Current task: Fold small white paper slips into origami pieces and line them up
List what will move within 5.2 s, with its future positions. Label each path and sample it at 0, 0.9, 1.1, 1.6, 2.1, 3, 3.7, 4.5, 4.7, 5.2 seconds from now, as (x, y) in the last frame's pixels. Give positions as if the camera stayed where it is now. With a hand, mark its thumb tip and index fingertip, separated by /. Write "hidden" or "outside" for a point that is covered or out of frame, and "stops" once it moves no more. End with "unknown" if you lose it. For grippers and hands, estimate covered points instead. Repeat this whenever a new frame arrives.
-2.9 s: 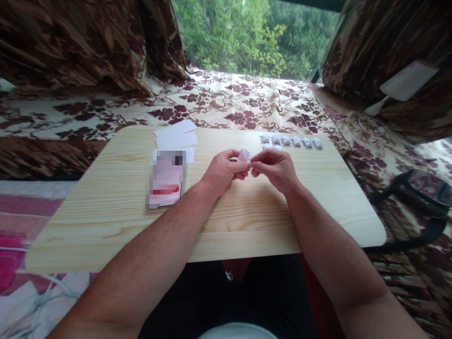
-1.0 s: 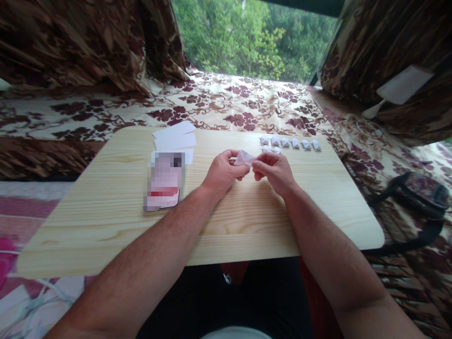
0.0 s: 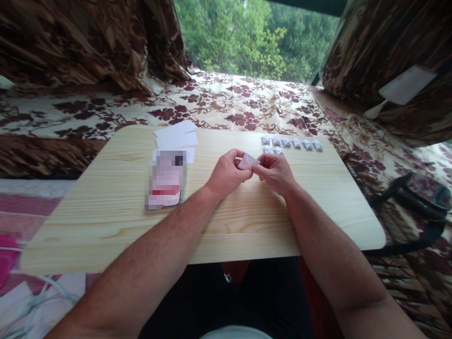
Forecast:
left hand: (255, 173)/(250, 160) (256, 170)/(249, 158) (254, 170)/(248, 158) (254, 170)/(249, 160) (252, 161)/(248, 165) (253, 165)/(248, 168) (250, 161)/(246, 166) stops
right hand: (252, 167)/(257, 171) (253, 166)/(258, 169) (253, 166)/(257, 169) (254, 167)/(257, 169) (250, 167)/(255, 172) (254, 162)/(255, 161) (251, 167)/(253, 159) (251, 164)/(254, 163) stops

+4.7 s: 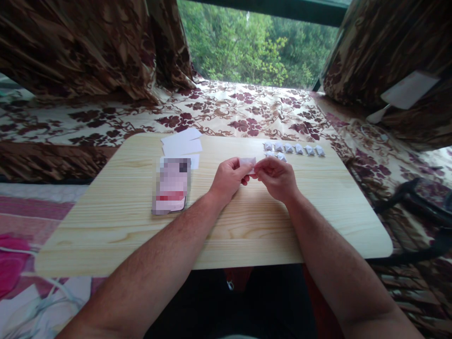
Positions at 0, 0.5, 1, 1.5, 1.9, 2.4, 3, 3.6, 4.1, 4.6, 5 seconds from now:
left hand: (254, 167)/(251, 170) (252, 168)/(249, 171) (256, 169)/(251, 173) (258, 172)/(253, 175) (259, 173)/(253, 177) (259, 173)/(254, 177) (261, 173)/(254, 177) (257, 170)/(251, 178) (261, 174)/(254, 176) (255, 171)/(252, 177) (253, 169)/(250, 176)
right hand: (255, 171)/(257, 171) (255, 169)/(258, 170) (257, 165)/(260, 168) (259, 164)/(262, 166) (260, 165)/(262, 167) (260, 165)/(262, 167) (261, 167)/(264, 163) (259, 166)/(263, 164) (261, 166)/(264, 163) (261, 165)/(262, 160) (256, 169)/(260, 173)

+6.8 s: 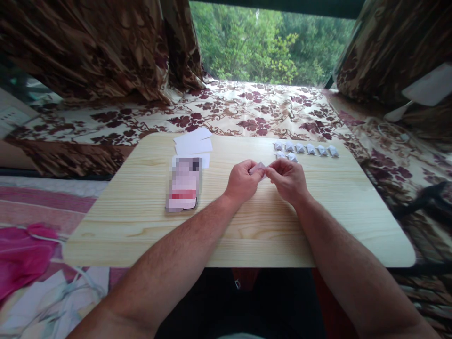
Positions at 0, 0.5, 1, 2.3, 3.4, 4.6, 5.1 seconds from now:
left hand: (265, 168)/(260, 177) (265, 169)/(261, 177) (264, 170)/(260, 177) (264, 168)/(258, 164) (262, 169)/(262, 174) stops

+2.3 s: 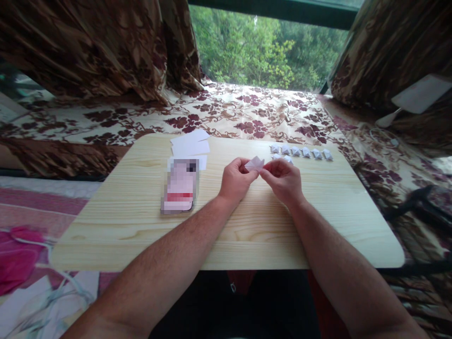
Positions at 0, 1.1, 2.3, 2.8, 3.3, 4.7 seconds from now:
left hand: (260, 171)/(255, 166) (259, 172)/(258, 177) stops
right hand: (259, 171)/(265, 171) (263, 173)/(261, 173) (264, 176)/(260, 179) (264, 167)/(267, 175) stops

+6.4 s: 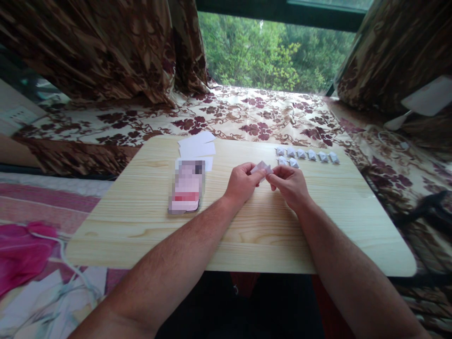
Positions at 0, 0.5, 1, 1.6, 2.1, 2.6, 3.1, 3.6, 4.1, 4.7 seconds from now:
small white folded paper slip: (261, 169) (261, 171) (264, 168) (268, 170) (269, 180) (262, 180) (263, 177) (262, 174) (262, 170) (261, 169)
left hand: (266, 169)/(263, 176) (267, 171)/(263, 177) (269, 170)/(264, 174) (268, 169)/(263, 175) (271, 177)/(265, 167) (268, 172)/(261, 164) (267, 175)/(263, 169) (266, 171)/(261, 165) (270, 176)/(263, 163) (267, 175)/(264, 167)
right hand: (266, 175)/(270, 180) (264, 176)/(270, 182) (268, 174)/(273, 179) (268, 175)/(274, 181) (269, 171)/(270, 167) (265, 178)/(266, 173) (267, 176)/(269, 169) (267, 175)/(267, 171) stops

